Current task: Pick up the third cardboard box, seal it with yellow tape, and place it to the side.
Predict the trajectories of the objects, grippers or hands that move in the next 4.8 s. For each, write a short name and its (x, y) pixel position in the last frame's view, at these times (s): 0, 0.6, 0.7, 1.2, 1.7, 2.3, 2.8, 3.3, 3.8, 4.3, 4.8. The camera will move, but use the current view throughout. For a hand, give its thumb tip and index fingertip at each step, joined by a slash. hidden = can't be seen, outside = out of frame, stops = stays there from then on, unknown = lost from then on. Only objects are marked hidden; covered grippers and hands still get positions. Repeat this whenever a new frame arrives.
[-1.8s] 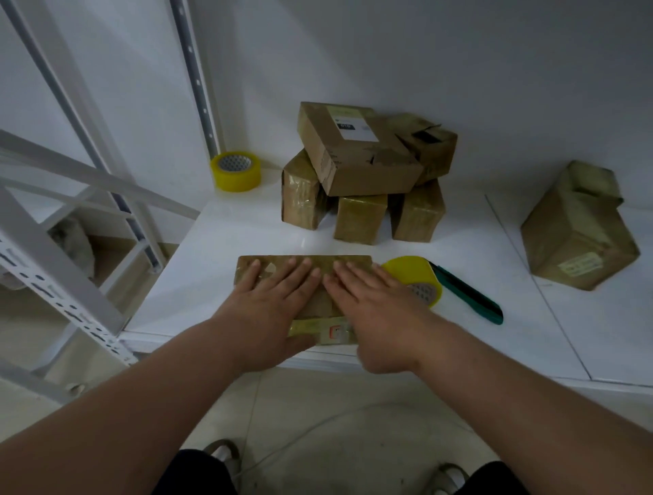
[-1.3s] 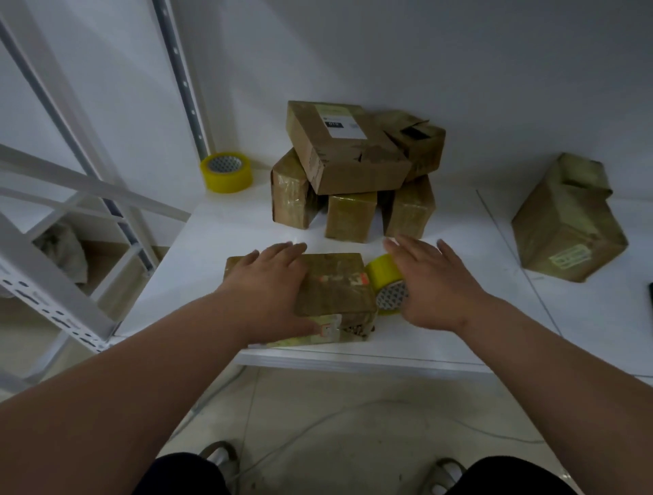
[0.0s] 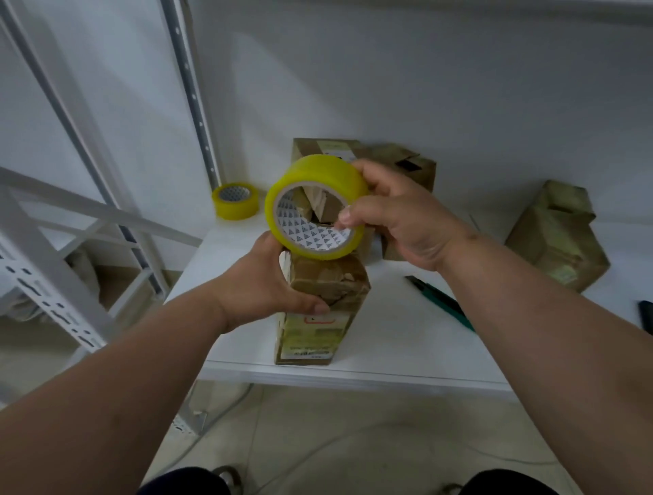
taped cardboard box with yellow label: (318, 301) (302, 294) (299, 295) (333, 286) (323, 330) (327, 320) (325, 318) (327, 318) (322, 312) (285, 283) (285, 276)
yellow tape roll: (317, 207) (371, 268) (367, 267) (365, 217) (286, 282) (386, 273) (422, 290) (414, 306) (405, 319) (346, 321) (350, 330)
left hand: (330, 309)/(311, 230) (300, 317)/(293, 222) (301, 307)/(296, 226) (311, 294)/(298, 199) (282, 359)/(289, 289) (286, 357)/(275, 274) (284, 357)/(271, 275) (302, 353)/(307, 272) (322, 331)/(318, 273) (291, 278)/(296, 253) (314, 287)/(302, 253)
right hand: (337, 218)/(325, 182) (382, 271)/(353, 233) (373, 269)/(344, 224) (370, 216)/(370, 188) (281, 283)/(291, 248) (392, 275)/(368, 241) (429, 287)/(395, 260) (428, 304)/(391, 274) (414, 318)/(392, 289) (338, 318)/(342, 279) (342, 315)/(343, 279)

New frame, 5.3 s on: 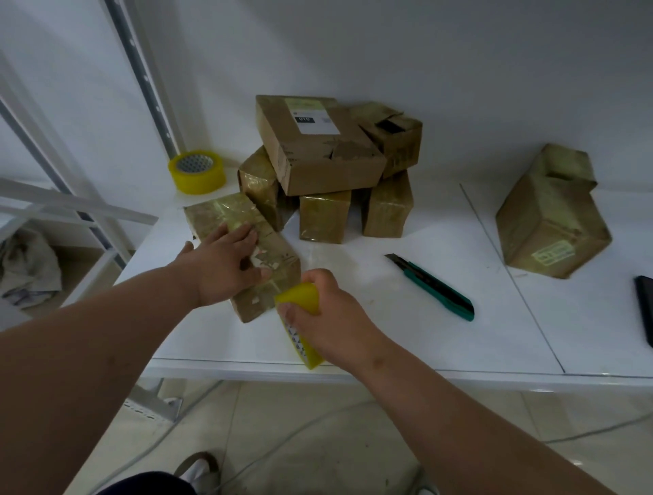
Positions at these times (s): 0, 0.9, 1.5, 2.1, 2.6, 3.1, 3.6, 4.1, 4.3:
yellow tape roll: (303, 324) (314, 334) (314, 334) (313, 336) (313, 334) (313, 335) (315, 341) (319, 345) (318, 350)
green utility knife: (434, 288) (434, 288) (420, 280) (322, 269) (314, 272) (354, 270) (369, 262) (380, 297) (424, 298)
left hand: (270, 266)/(256, 225) (290, 292)/(287, 298) (289, 295)/(285, 298) (290, 295)/(287, 298) (289, 295)/(286, 297) (292, 302)/(284, 302) (300, 311)/(290, 305) (301, 311)/(294, 308) (300, 308)/(297, 311)
right hand: (280, 299)/(300, 271) (333, 284)/(326, 268) (424, 298)/(430, 283) (316, 266)/(318, 263) (318, 265)/(314, 266) (349, 271)/(345, 273) (363, 262)/(359, 261) (378, 291)/(381, 270) (328, 285)/(324, 286)

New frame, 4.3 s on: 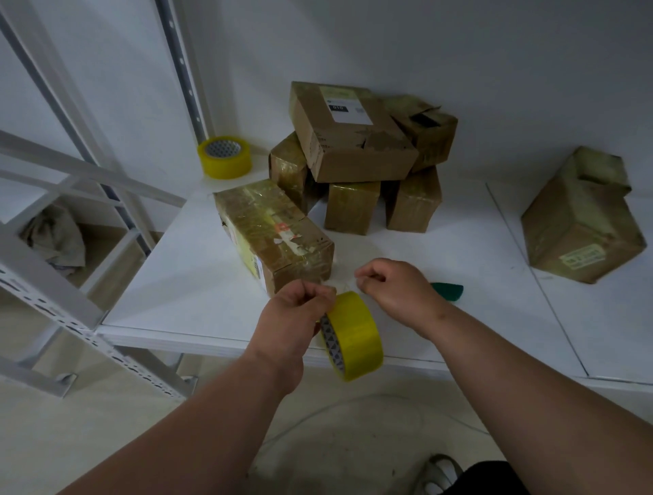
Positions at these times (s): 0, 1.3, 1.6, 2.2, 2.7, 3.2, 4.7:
taped cardboard box with yellow label: (273, 237) (257, 231) (266, 245) (348, 272) (353, 280) (353, 280) (367, 298)
yellow tape roll: (350, 336) (265, 331) (252, 325) (248, 347) (280, 366) (274, 373) (268, 371)
left hand: (332, 294)/(331, 296) (282, 288)/(276, 293) (248, 283)/(240, 288) (245, 302)/(237, 309) (269, 314)/(264, 313) (254, 315)/(245, 325) (285, 327)/(276, 334)
right hand: (357, 274)/(353, 275) (277, 247)/(304, 224) (288, 284)/(308, 233) (399, 287)/(385, 245) (272, 344)/(263, 349) (315, 324)/(316, 294) (311, 314)/(300, 259)

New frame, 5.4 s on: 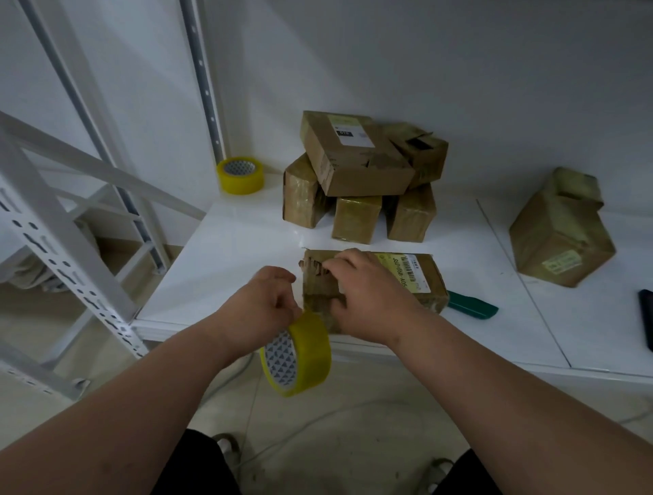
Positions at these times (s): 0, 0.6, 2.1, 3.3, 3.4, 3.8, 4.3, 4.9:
taped cardboard box with yellow label: (374, 287) (376, 295) (373, 289) (374, 286) (372, 283) (366, 290) (359, 294) (360, 286)
yellow tape roll: (295, 353) (306, 322) (333, 353) (338, 348) (341, 347) (340, 277) (329, 267) (356, 354)
left hand: (297, 309)/(292, 318) (293, 264)/(292, 266) (320, 243)/(311, 245) (312, 314)/(333, 246) (316, 310)/(330, 243) (307, 287)/(299, 260) (324, 328)/(304, 261) (306, 333)/(300, 252)
right hand: (332, 299)/(323, 265) (298, 341)/(287, 336) (327, 331)/(321, 339) (334, 329)/(327, 332) (334, 334)/(327, 330) (342, 256)/(338, 265) (331, 249)/(328, 260) (354, 332)/(345, 335)

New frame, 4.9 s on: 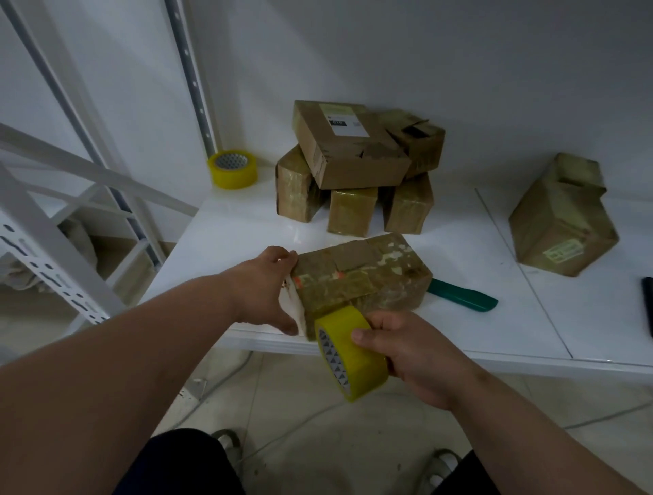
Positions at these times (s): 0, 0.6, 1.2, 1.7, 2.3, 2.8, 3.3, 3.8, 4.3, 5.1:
taped cardboard box with yellow label: (355, 281) (355, 275) (341, 265) (333, 261) (334, 273) (331, 268) (333, 268) (330, 256) (326, 250) (324, 247)
yellow tape roll: (351, 352) (345, 286) (309, 238) (342, 336) (308, 256) (318, 275) (344, 340) (342, 305) (299, 238) (323, 314)
left hand: (300, 331)/(293, 247) (311, 292)/(295, 261) (309, 298)/(289, 242) (304, 295)/(284, 225) (278, 268)/(272, 240) (303, 320)/(278, 244) (297, 327)/(274, 239) (303, 290)/(272, 249) (301, 297)/(283, 239) (289, 280)/(273, 219)
right hand: (348, 330)/(339, 333) (352, 293)/(335, 277) (315, 217)/(309, 234) (349, 315)/(340, 321) (319, 244)/(315, 253) (322, 246)/(312, 258) (351, 331)/(341, 336) (358, 317)/(339, 294) (305, 210)/(299, 239) (328, 306)/(332, 321)

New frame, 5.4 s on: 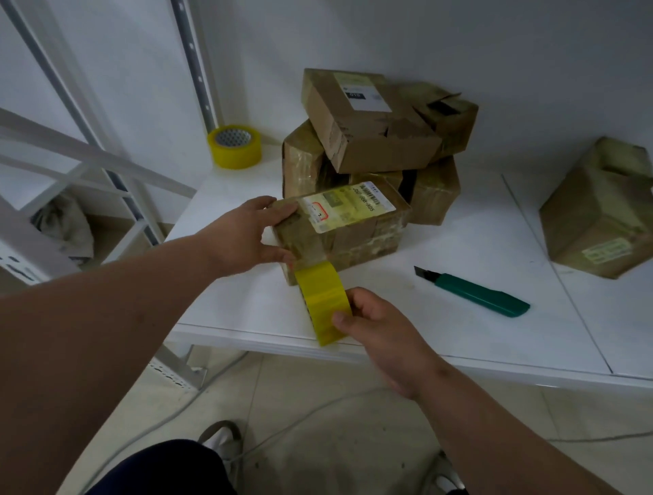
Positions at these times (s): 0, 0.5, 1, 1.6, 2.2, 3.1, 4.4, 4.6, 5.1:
yellow tape roll: (324, 303) (317, 307) (315, 308) (317, 307) (318, 307) (317, 306) (317, 313) (316, 317) (302, 312)
green utility knife: (474, 292) (474, 292) (474, 292) (474, 292) (419, 250) (334, 252) (400, 290) (381, 285) (381, 285)
left hand: (294, 256)/(293, 202) (291, 245)/(287, 188) (280, 243)/(271, 249) (306, 273)/(302, 271) (306, 270)/(302, 267) (305, 267)/(302, 265) (308, 279)/(307, 271) (306, 266)/(305, 273) (295, 264)/(293, 273)
right hand: (332, 313)/(326, 309) (324, 307)/(323, 318) (323, 304)/(326, 320) (418, 296)/(425, 260) (416, 249)/(408, 236) (340, 247)/(325, 243) (409, 296)/(397, 276) (377, 258)/(372, 242) (306, 258)/(314, 248)

